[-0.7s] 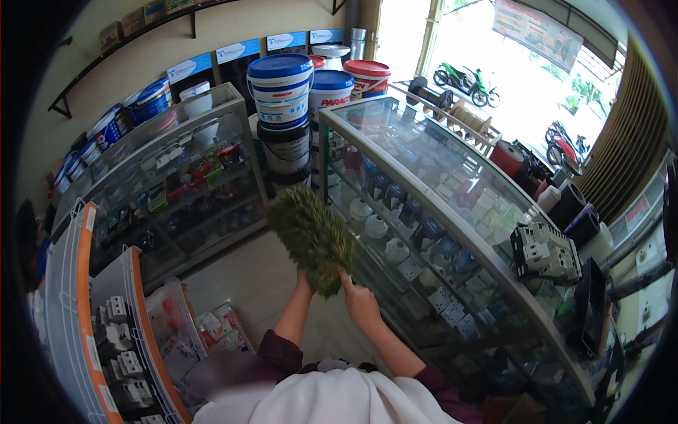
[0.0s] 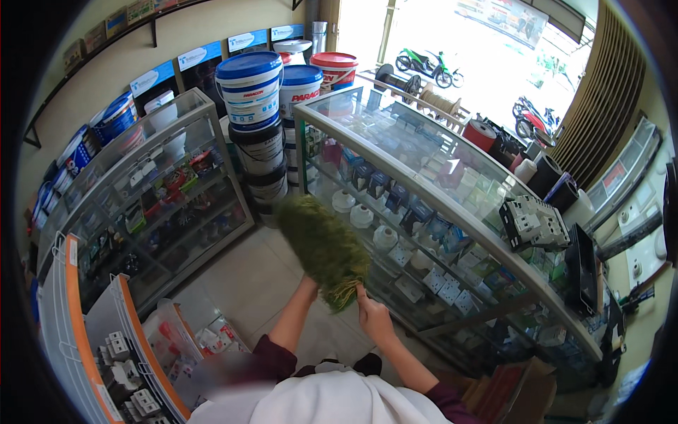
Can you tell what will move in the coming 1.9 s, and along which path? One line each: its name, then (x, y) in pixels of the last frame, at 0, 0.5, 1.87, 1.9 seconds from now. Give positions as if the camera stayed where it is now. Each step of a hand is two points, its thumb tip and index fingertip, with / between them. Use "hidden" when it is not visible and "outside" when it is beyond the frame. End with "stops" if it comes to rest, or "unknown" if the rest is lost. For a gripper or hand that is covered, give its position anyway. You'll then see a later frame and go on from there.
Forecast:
green feather duster with blue handle: (323, 254) (357, 234) (382, 224) (372, 225)
left hand: (318, 253)/(332, 258) (337, 255)/(347, 261) (340, 248)/(348, 255) (340, 248)/(349, 254)
right hand: (366, 297)/(366, 277) (362, 279)/(365, 282) (396, 288)/(396, 268) (393, 292)/(392, 272)

